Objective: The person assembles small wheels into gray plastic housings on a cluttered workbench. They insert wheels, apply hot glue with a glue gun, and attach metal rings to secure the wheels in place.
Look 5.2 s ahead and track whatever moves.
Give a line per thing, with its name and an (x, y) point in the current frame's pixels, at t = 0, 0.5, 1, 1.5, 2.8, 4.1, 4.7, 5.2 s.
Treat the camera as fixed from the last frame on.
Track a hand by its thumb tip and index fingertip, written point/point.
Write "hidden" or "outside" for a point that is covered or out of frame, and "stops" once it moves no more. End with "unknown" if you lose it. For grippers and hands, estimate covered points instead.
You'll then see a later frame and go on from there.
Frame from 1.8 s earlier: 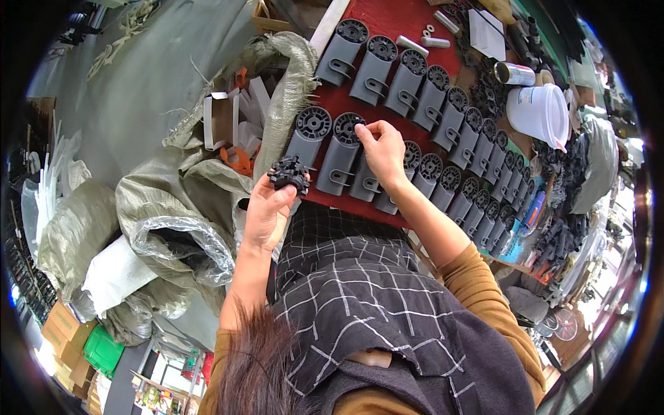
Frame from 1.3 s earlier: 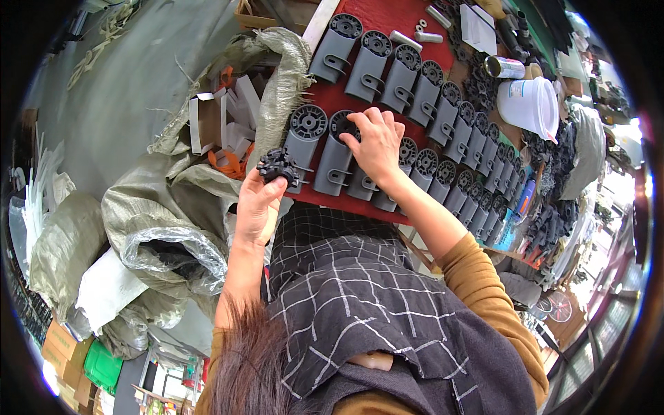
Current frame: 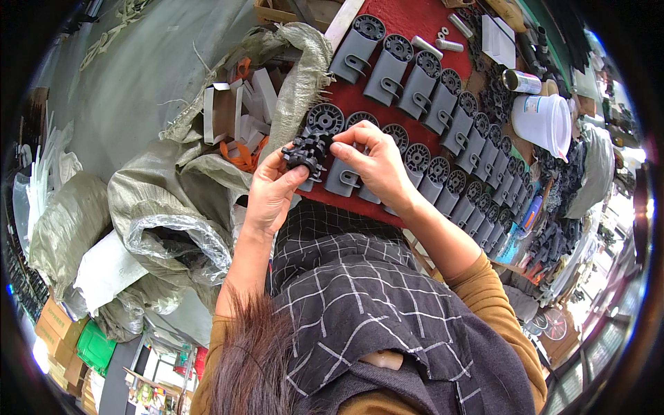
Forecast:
first stack of black plastic gear wheels: (308, 149) (277, 154) (287, 148) (306, 145) (349, 147) (374, 148) (408, 168) (409, 162)
left hand: (302, 171)/(299, 143) (276, 170)/(270, 143) (284, 163)/(277, 135) (301, 159)/(298, 136) (342, 158)/(342, 140) (370, 156)/(367, 146) (400, 169)/(400, 162) (400, 163)/(399, 156)
right hand: (332, 149)/(334, 144) (332, 120)/(336, 112) (325, 132)/(336, 122) (329, 145)/(327, 139) (384, 148)/(391, 134) (404, 163)/(413, 150) (434, 178)/(432, 176) (428, 171)/(429, 176)

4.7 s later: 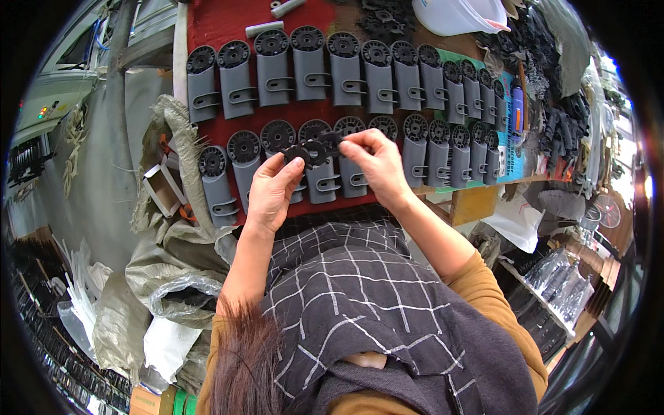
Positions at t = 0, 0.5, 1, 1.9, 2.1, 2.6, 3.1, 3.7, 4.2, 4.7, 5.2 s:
first stack of black plastic gear wheels: (304, 155) (303, 148) (300, 146) (312, 140) (313, 139) (329, 135) hidden hidden hidden hidden hidden
black plastic gear wheel: (331, 142) (349, 133) (349, 133) (348, 132) (348, 132) (348, 132) (348, 132) hidden hidden hidden hidden
left hand: (295, 162)/(293, 155) (294, 155)/(287, 150) (292, 154)/(284, 147) (312, 143)/(306, 136) (313, 143)/(309, 136) (331, 139)/(332, 128) (358, 138)/(354, 124) (355, 126)/(350, 113) (346, 114)/(345, 103) (364, 43)/(347, 26) (364, 37)/(352, 27)
right hand: (341, 147)/(343, 144) (353, 135)/(361, 138) (350, 137)/(367, 130) (385, 136)/(382, 127) (388, 142)/(384, 125) (383, 150)/(378, 136) (418, 138)/(422, 142) (407, 151)/(406, 134) (445, 149)/(444, 140) (389, 38)/(394, 31) (388, 31)/(393, 23)

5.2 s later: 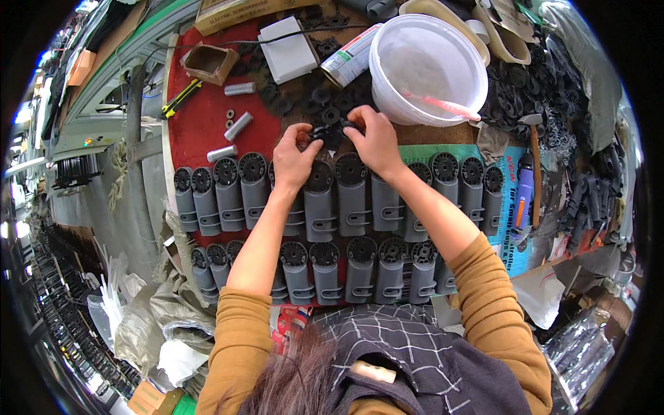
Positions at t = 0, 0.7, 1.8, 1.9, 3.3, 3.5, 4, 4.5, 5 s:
second stack of black plastic gear wheels: (329, 133) (313, 169) (331, 256) (332, 255) (330, 225) (330, 226) (321, 215) (335, 195) (343, 215)
pink toothbrush: (444, 105) (444, 105) (444, 105) (444, 105) (430, 100) (421, 93) (421, 80) (391, 215) (392, 220)
left hand: (320, 142)/(309, 131) (285, 157)/(307, 155) (313, 227)/(345, 227) (312, 224)/(343, 224) (333, 239)/(323, 216) (332, 241)/(322, 220) (327, 229)/(314, 207) (347, 208)/(331, 181) (338, 225)/(325, 203)
right hand: (347, 131)/(352, 118) (317, 185)/(328, 166) (344, 265)/(339, 233) (346, 264)/(345, 232) (417, 95)/(432, 89) (429, 92)/(441, 91) (436, 77)/(444, 79) (424, 245)/(419, 215) (421, 245)/(421, 220)

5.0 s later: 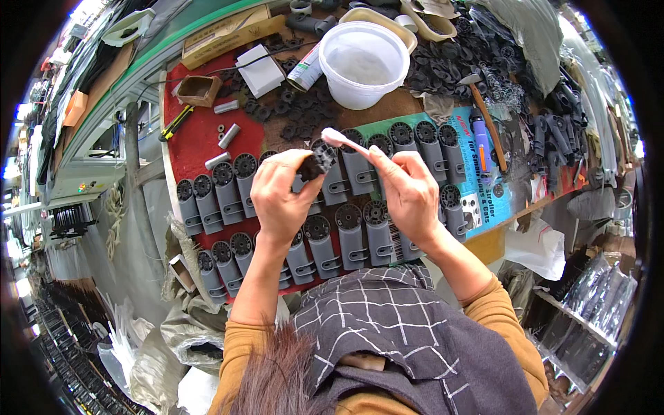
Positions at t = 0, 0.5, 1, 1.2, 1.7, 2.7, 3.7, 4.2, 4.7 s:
second stack of black plastic gear wheels: (319, 160) (317, 166) (324, 164) (312, 186) (302, 159) (294, 150) (333, 198) (307, 207) (338, 213)
pink toothbrush: (350, 144) (339, 162) (358, 148) (321, 172) (326, 150) (324, 152) hidden hidden hidden
left hand: (317, 171)/(303, 152) (285, 165)/(311, 166) (317, 172)/(315, 157) (321, 193)/(327, 174) (282, 155)/(302, 156) (274, 150)/(297, 154) (331, 205)/(329, 200) (303, 214)/(298, 210) (333, 218)/(336, 212)
right hand: (386, 175)/(376, 149) (373, 189)/(365, 164) (332, 189)/(343, 164) (330, 198)/(338, 184) (351, 174)/(347, 147) (349, 176)/(343, 153) (391, 203)/(388, 203) (379, 221)/(378, 215) (366, 221)/(363, 213)

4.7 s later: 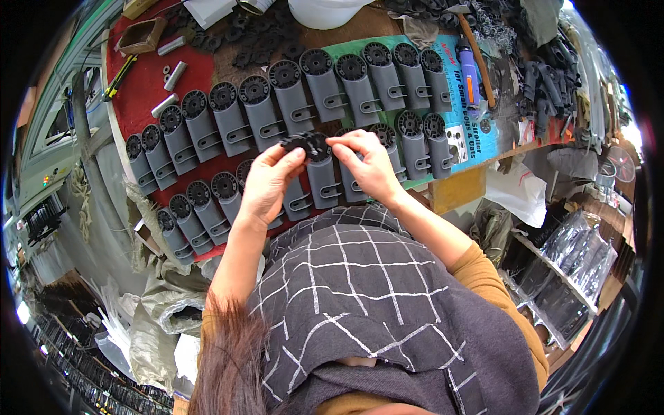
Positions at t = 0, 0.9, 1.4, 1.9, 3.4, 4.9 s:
second stack of black plastic gear wheels: (304, 144) (288, 141) (293, 139) (302, 146) (341, 140) hidden
grey wiping rag: (419, 29) (419, 29) (419, 29) (419, 29) (419, 29) (406, 30)
left hand: (298, 151)/(301, 143) (289, 145)/(286, 145) (296, 143)/(295, 140) (307, 150)/(310, 138) (345, 143)/(345, 129) (304, 130)/(304, 121)
right hand: (338, 153)/(334, 143) (383, 146)/(380, 132) (378, 147)/(378, 132) (396, 140)/(398, 138) (360, 142)/(356, 141) (414, 18)/(418, 17)

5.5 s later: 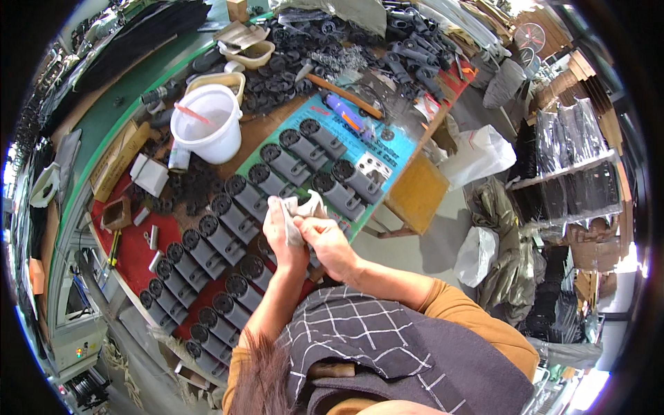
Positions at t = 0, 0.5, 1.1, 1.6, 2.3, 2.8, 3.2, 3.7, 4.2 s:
grey wiping rag: (300, 215) (313, 230) (379, 137) (381, 129) (236, 113) (252, 120) (252, 120) hidden hidden
grey-green woven sack of parts: (348, 12) (348, 12) (348, 12) (348, 12) (348, 12) (348, 12) outside outside (360, 12)
left hand: (270, 197)/(291, 203) (281, 206)/(303, 206) (367, 151)/(363, 142) (380, 138)/(381, 136) (247, 112)/(229, 113) (344, 56)/(336, 49) (318, 36)/(317, 36) outside (288, 4)/(282, 4)
right hand: (295, 223)/(284, 232) (306, 233)/(299, 215) (367, 130)/(361, 133) (400, 141)/(384, 144) (407, 103)/(411, 91) (353, 58)/(354, 48) (332, 35)/(329, 36) outside/(333, 3) outside

